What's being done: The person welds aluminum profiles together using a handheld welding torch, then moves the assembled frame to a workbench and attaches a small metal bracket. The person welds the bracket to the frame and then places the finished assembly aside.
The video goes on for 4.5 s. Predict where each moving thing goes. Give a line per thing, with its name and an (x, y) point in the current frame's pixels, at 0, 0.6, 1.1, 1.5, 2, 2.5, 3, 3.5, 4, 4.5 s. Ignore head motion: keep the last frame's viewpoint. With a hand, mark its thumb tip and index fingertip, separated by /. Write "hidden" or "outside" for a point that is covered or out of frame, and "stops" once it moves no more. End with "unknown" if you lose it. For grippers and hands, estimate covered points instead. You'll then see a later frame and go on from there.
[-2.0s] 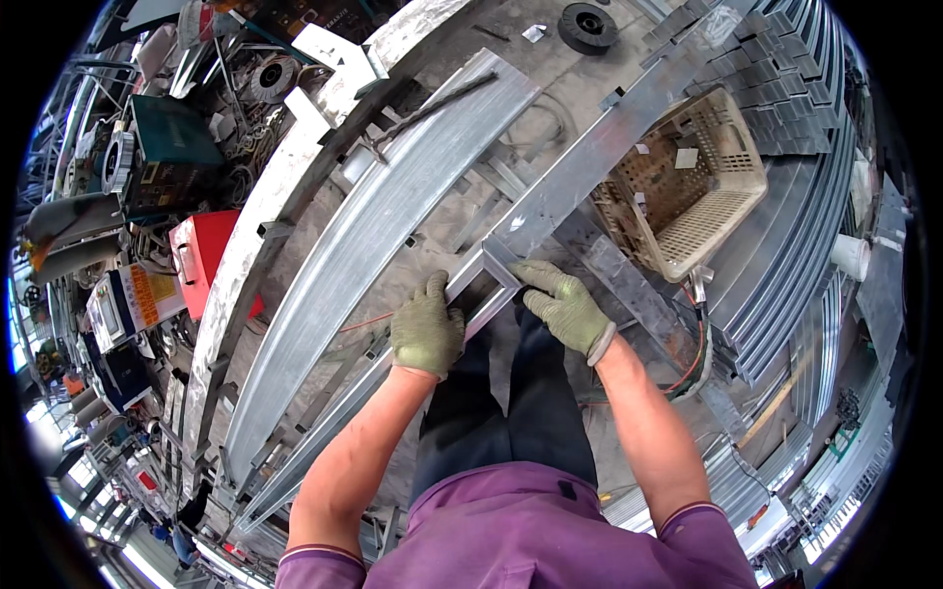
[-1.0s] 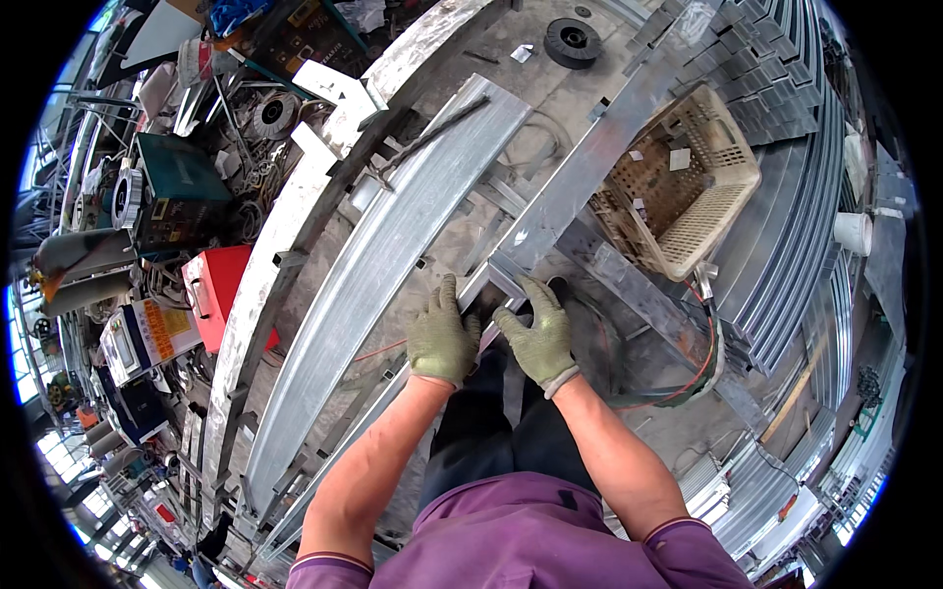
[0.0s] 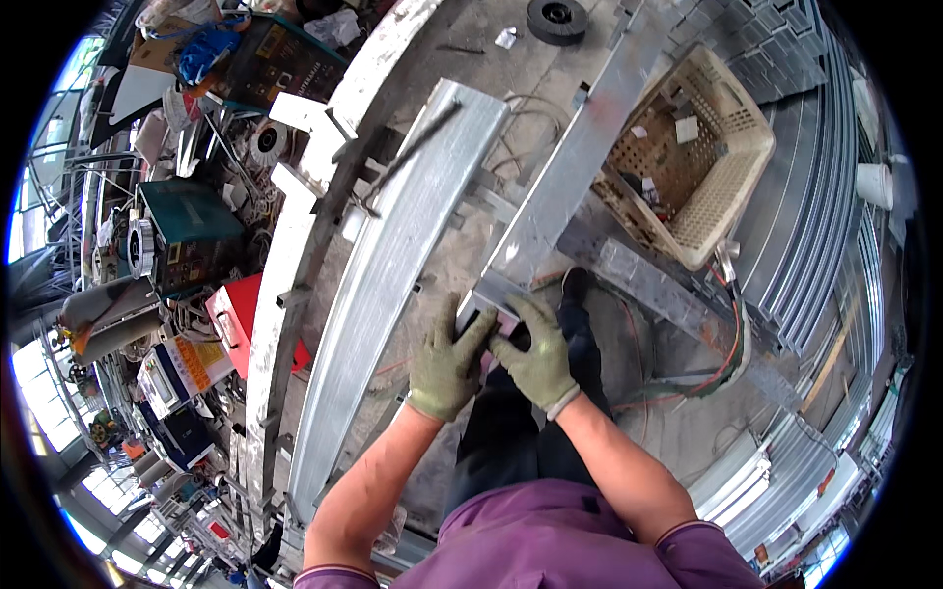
small metal end bracket: (494, 299) (494, 295) (496, 292) (502, 291) (517, 288) (520, 288) (514, 288) (510, 290) (504, 298) (496, 303)
long metal channel profile: (401, 427) (426, 436) (424, 441) (397, 425) (414, 433) (416, 430) (413, 428) (379, 449) (439, 412) (440, 415)
left hand: (481, 351)/(490, 312) (468, 348)/(484, 303) (473, 337)/(488, 301) (473, 338)/(470, 306) (502, 367)/(489, 350) (506, 369)/(493, 354) (502, 370)/(491, 354) (463, 370)/(432, 335) (459, 359)/(448, 334) (454, 357)/(441, 336)
right hand: (497, 338)/(513, 297) (531, 332)/(536, 305) (524, 316)/(518, 298) (517, 310)/(525, 309) (523, 301)/(535, 295) (526, 302)/(538, 293) (506, 303)/(535, 301) (502, 306)/(529, 303) (503, 329)/(526, 297) (540, 337)/(549, 312)

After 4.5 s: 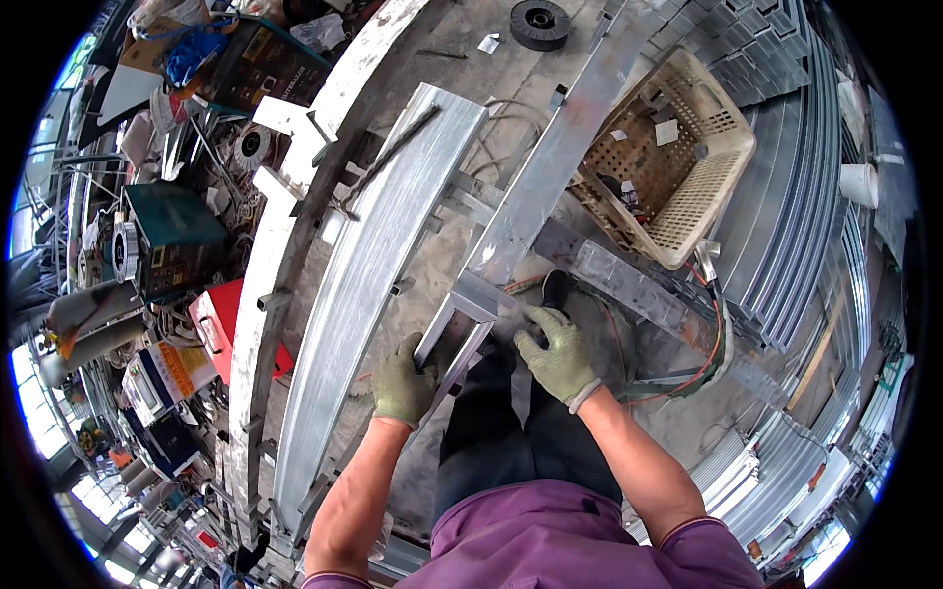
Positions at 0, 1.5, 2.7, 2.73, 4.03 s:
small metal end bracket: (473, 303) (498, 294) (478, 301) stops
long metal channel profile: (420, 415) (374, 433) (375, 423) (374, 423) (423, 413)
left hand: (432, 357)/(419, 337) (452, 359)/(435, 336) (435, 358)/(421, 335) stops
right hand: (518, 336)/(526, 311) (484, 324)/(513, 299) (489, 315)/(497, 312) (486, 316)/(496, 314) (479, 343)/(503, 308)

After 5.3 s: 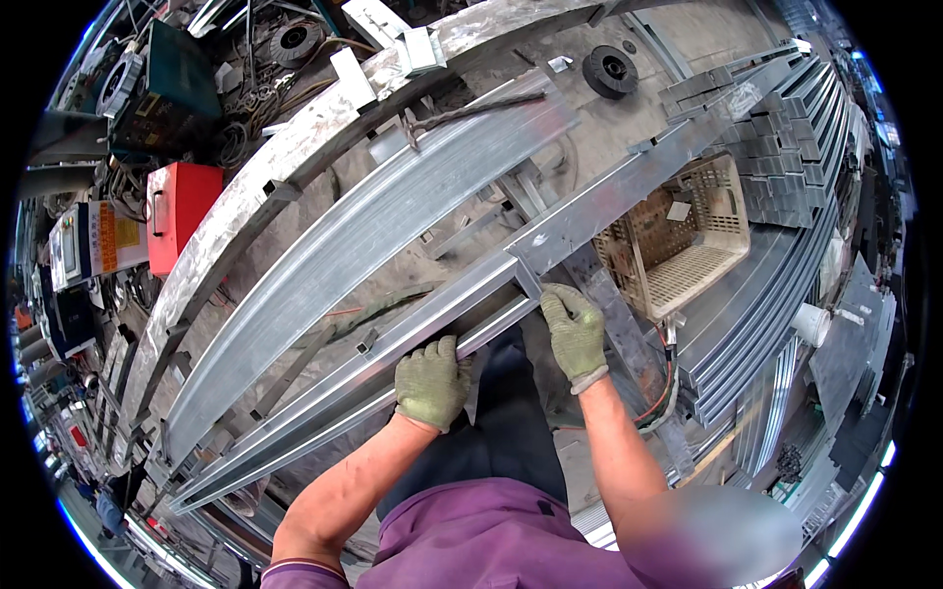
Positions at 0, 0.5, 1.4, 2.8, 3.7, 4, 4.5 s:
small metal end bracket: (528, 281) (532, 283) (597, 254) (577, 356) (574, 398) (573, 394) (593, 310)
long metal channel profile: (358, 386) (358, 385) (347, 392) (398, 377) (398, 377) (398, 377) (371, 388)
left hand: (468, 357)/(450, 342) (469, 361)/(452, 341) (477, 354)/(444, 325) (583, 382)/(580, 366) (562, 411)/(570, 390) (557, 408)/(565, 385) (469, 372)/(458, 331)
right hand: (546, 299)/(543, 286) (549, 298)/(554, 280) (607, 271)/(612, 268) (589, 382)/(573, 370) (584, 407)/(591, 382) (580, 410)/(589, 384) (608, 331)/(613, 319)

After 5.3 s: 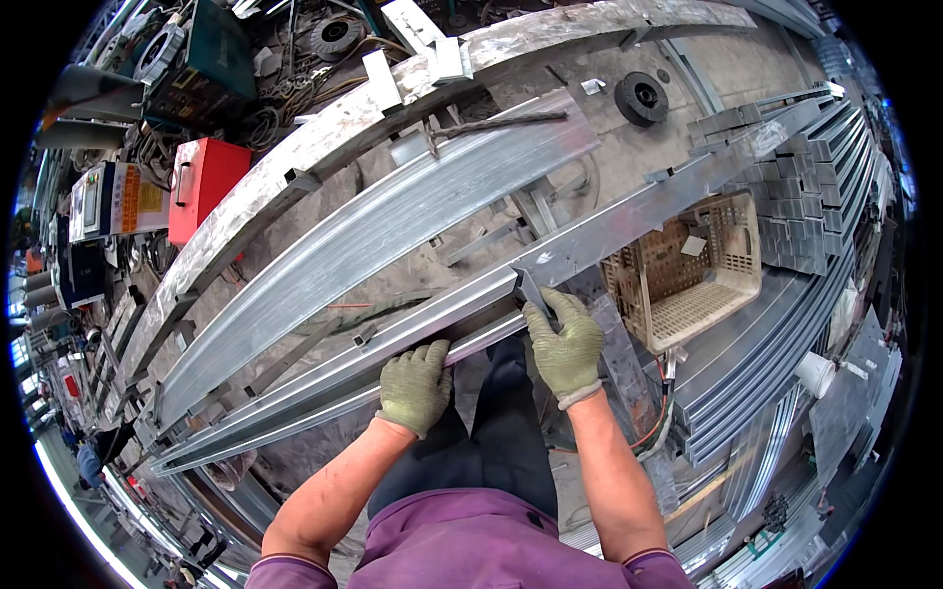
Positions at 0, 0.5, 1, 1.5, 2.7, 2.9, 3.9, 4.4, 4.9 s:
small metal end bracket: (533, 294) (527, 298) (523, 292) (522, 289) (514, 293) (512, 294) (507, 278) (508, 273) (515, 278)
long metal channel profile: (348, 377) (345, 378) (337, 383) (326, 383) (347, 373) (355, 371) (380, 355) stops
left hand: (445, 370)/(444, 345) (445, 371)/(442, 346) (448, 370)/(442, 336) (436, 331)/(437, 302) (485, 323)/(467, 270) (491, 306)/(467, 264) (505, 266)/(495, 255) (516, 265)/(502, 257) (522, 270)/(501, 265)
right hand: (529, 309)/(541, 293) (525, 313)/(537, 299) (527, 299)/(533, 295) (523, 297)/(528, 297) (543, 302)/(533, 295) (538, 328)/(531, 312) (494, 328)/(516, 289) (491, 321)/(514, 289) (444, 348)/(461, 334)

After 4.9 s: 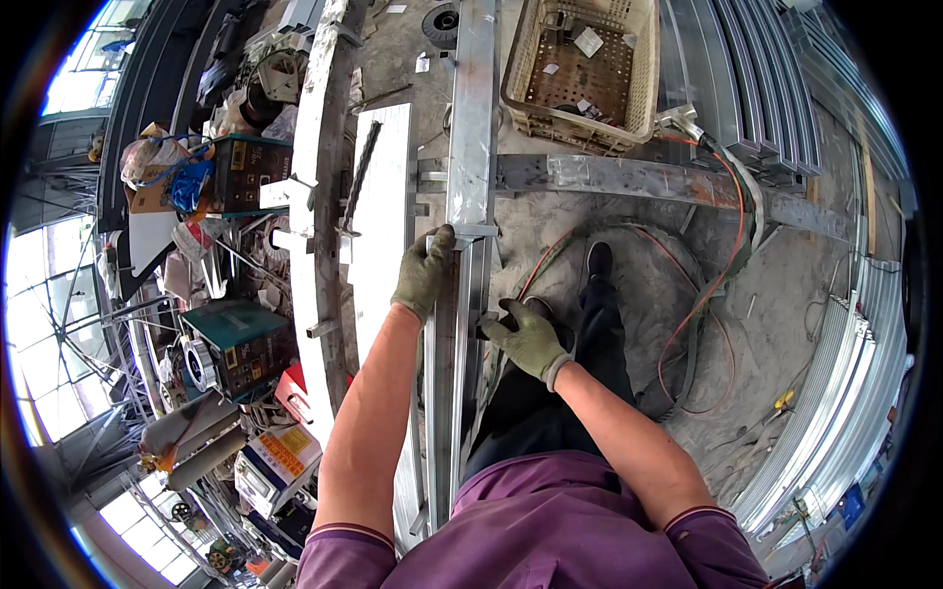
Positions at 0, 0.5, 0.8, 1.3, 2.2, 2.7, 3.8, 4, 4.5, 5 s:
long metal channel profile: (449, 375) (449, 375) (449, 374) (452, 367) (453, 387) (468, 393) (464, 385) (446, 378) (458, 362) (448, 376)
left hand: (451, 229)/(456, 238) (455, 225)/(458, 233) (459, 226)/(462, 232) (458, 227)/(462, 234) (468, 328)/(445, 301) (477, 389)/(435, 366) (470, 397)/(432, 374) (462, 348)/(423, 325) (468, 238)/(451, 249) (454, 240)/(453, 251)
right hand: (485, 327)/(501, 305) (514, 297)/(517, 290) (457, 303)/(490, 289) (459, 303)/(484, 286) (507, 258)/(494, 225) (522, 256)/(503, 221) (510, 256)/(500, 229) (506, 259)/(496, 232) (504, 269)/(490, 236) (450, 311)/(481, 274)

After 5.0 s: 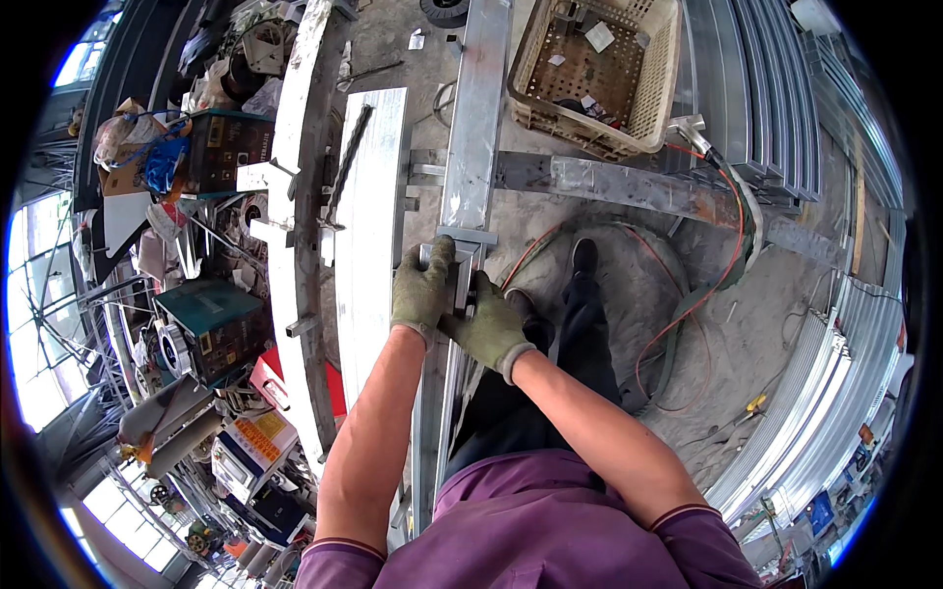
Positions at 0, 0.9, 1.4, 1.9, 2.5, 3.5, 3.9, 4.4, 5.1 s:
long metal channel profile: (438, 386) (440, 379) (436, 384) (431, 387) (425, 389) (422, 396) (422, 397) (412, 393) (408, 399)
left hand: (448, 242)/(444, 252) (448, 254)/(434, 247) (445, 336)/(431, 323) (446, 335)/(417, 314) (473, 334)/(460, 329) (485, 321)/(469, 320) (484, 319)/(464, 312) (473, 309)/(460, 295) (468, 308)/(444, 284)
right hand: (440, 317)/(473, 278) (500, 265)/(478, 245) (504, 271)/(480, 251) (520, 263)/(505, 242) (553, 283)/(542, 267) (501, 271)/(480, 242) (505, 271)/(479, 242) (505, 265)/(478, 246) (491, 274)/(477, 251)

